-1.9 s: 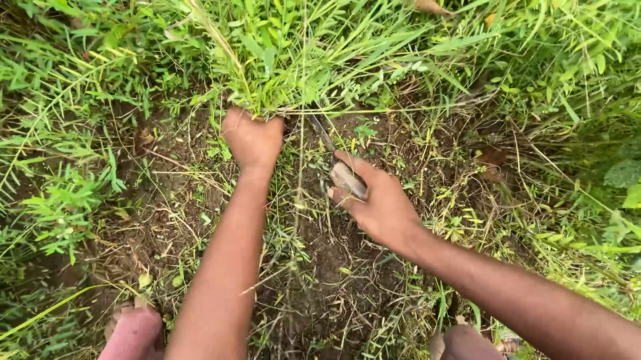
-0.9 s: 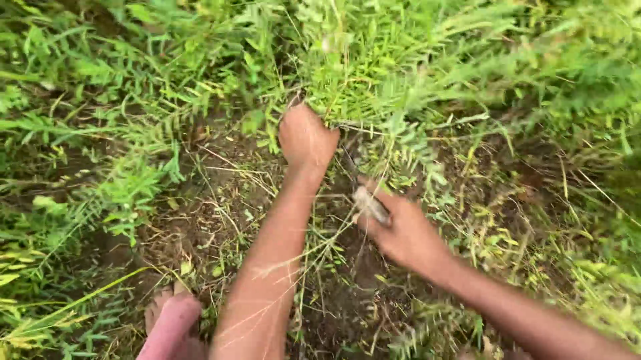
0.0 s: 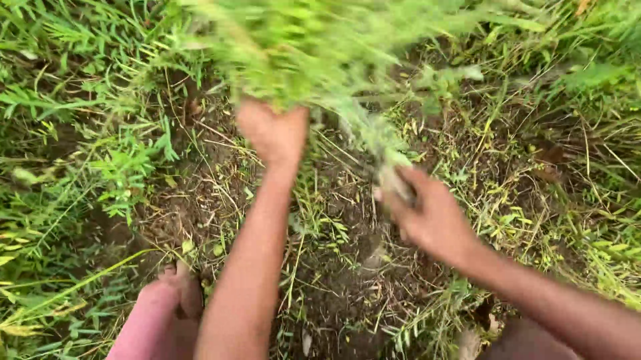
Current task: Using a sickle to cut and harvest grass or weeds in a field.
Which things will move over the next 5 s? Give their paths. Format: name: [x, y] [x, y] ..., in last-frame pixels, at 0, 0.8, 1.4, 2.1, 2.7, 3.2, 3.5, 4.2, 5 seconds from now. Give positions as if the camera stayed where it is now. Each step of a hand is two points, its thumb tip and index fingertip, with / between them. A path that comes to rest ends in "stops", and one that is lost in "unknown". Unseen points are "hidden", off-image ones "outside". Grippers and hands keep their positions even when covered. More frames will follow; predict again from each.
sickle with wooden handle: [379, 168] [316, 138] [294, 130] [307, 128] [299, 165] [354, 207] [470, 236] [546, 133] [523, 160]
bunch of green grass and weeds: [301, 50] [309, 40] [199, 55] [223, 56] [225, 55] [242, 49] [267, 43] outside outside
left hand: [295, 89]/[282, 97] [296, 96]/[269, 77] [222, 86]/[198, 79] [239, 93]/[218, 84] [233, 102]/[213, 94] [252, 107]/[235, 104] [280, 116]/[265, 111] [502, 79]/[475, 78] [466, 81]/[449, 56]
right hand: [372, 201]/[378, 166] [320, 173]/[322, 136] [312, 185]/[308, 142] [311, 178]/[311, 140] [314, 204]/[309, 167] [383, 265]/[369, 217] [492, 310]/[482, 256] [546, 164]/[551, 128] [520, 219]/[514, 166]

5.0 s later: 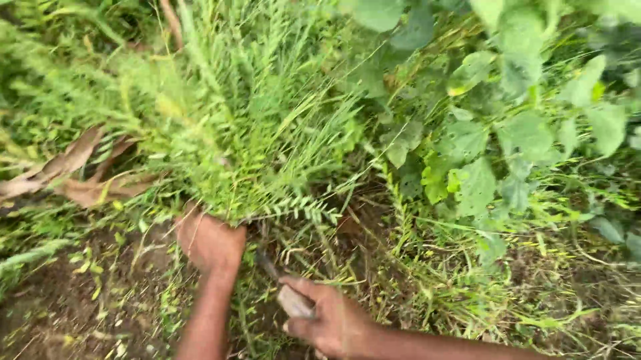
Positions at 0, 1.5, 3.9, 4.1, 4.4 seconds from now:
sickle with wooden handle: [275, 276] [306, 341] [246, 187] [249, 196] [245, 198]
bunch of green grass and weeds: [235, 145] [221, 200] hidden hidden hidden
left hand: [237, 223]/[215, 214] [221, 281]/[196, 283] unknown
right hand: [286, 326]/[279, 278] outside/[321, 358] [262, 221]/[256, 192] [279, 231]/[258, 200] [276, 232]/[256, 201]

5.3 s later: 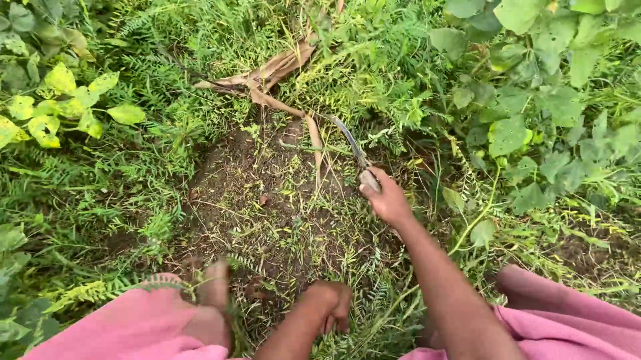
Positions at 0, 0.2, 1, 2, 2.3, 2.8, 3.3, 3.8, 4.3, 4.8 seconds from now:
sickle with wooden handle: [357, 152] [357, 158] [355, 152] [352, 153] [348, 155] [329, 139] [328, 136] [319, 148] [331, 157] [319, 151]
branch with dry brown leaves: [262, 77] [262, 77] [287, 62] hidden hidden [97, 189] stops
left hand: [345, 334]/[334, 329] [351, 343]/[338, 337] [292, 114]/[295, 65] [258, 270]/[259, 250] [211, 130]/[209, 128] [262, 118]/[262, 120] [251, 127]/[253, 127] [178, 269]/[174, 265] [109, 289]/[108, 285] [297, 143]/[298, 145]
right hand: [364, 191]/[367, 169] [359, 191]/[365, 174] [349, 185]/[357, 183] [348, 193]/[352, 187] [347, 183]/[348, 183] [323, 154]/[331, 145] [322, 156]/[336, 141] [313, 166]/[325, 150] [332, 174]/[338, 156] [314, 157]/[320, 156]

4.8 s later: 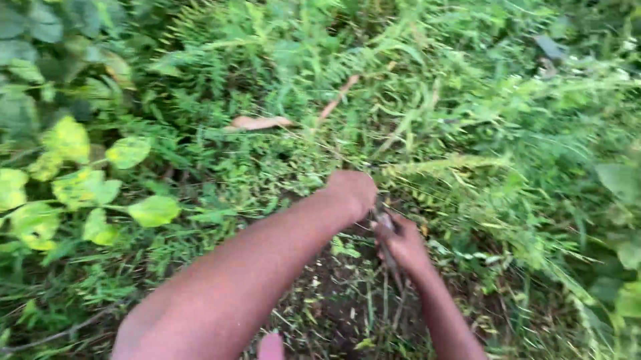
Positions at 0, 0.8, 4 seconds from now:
sickle with wooden handle: [381, 215] [368, 232] hidden
bunch of feathery-leaved weeds: [386, 160] [392, 171] [299, 164]
left hand: [358, 203]/[356, 203] [361, 187]/[363, 188] [272, 168]/[261, 166]
right hand: [375, 225]/[378, 218] [356, 248]/[360, 247] unknown

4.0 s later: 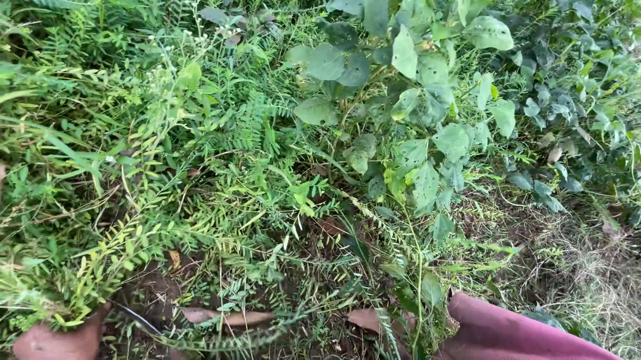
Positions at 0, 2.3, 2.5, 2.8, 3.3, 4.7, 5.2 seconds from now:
sickle with wooden handle: hidden hidden hidden [235, 323] [249, 296] [250, 338] [191, 316]
bunch of feathery-leaved weeds: [70, 280] [66, 279] [24, 277] outside outside [70, 336] [75, 296]
left hand: [41, 309]/[30, 315] [64, 298]/[65, 312] [62, 290]/[13, 314] outside outside [138, 329]/[118, 328] [154, 296]/[123, 286]

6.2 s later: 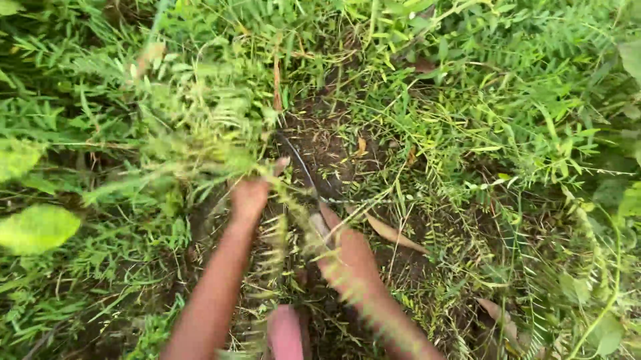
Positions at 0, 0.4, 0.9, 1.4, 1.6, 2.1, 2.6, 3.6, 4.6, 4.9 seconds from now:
sickle with wooden handle: [309, 185] [301, 198] [299, 226] [322, 267] [323, 229] [269, 202] [300, 259] [271, 265] [259, 261] [256, 265]
bunch of feathery-leaved weeds: [215, 145] [254, 121] [203, 162] [141, 212] [141, 217] [221, 117] [155, 207] [169, 204] [92, 287] [153, 227]
left hand: [249, 161]/[265, 153] [272, 161]/[252, 151] [215, 190]/[225, 179] [216, 204]/[197, 207] [211, 207]/[191, 213] [255, 154]/[239, 154] [229, 216]/[206, 213] [212, 230]/[206, 223] [166, 271]/[174, 261] [207, 235]/[207, 230]
right hand: [314, 230]/[321, 199] [303, 237]/[310, 207] [305, 274]/[317, 241] [334, 327]/[340, 285] [324, 286]/[332, 251] [272, 237]/[274, 215] [307, 331]/[314, 291] [279, 317]/[282, 281] [267, 313]/[274, 276] [263, 304]/[267, 271]

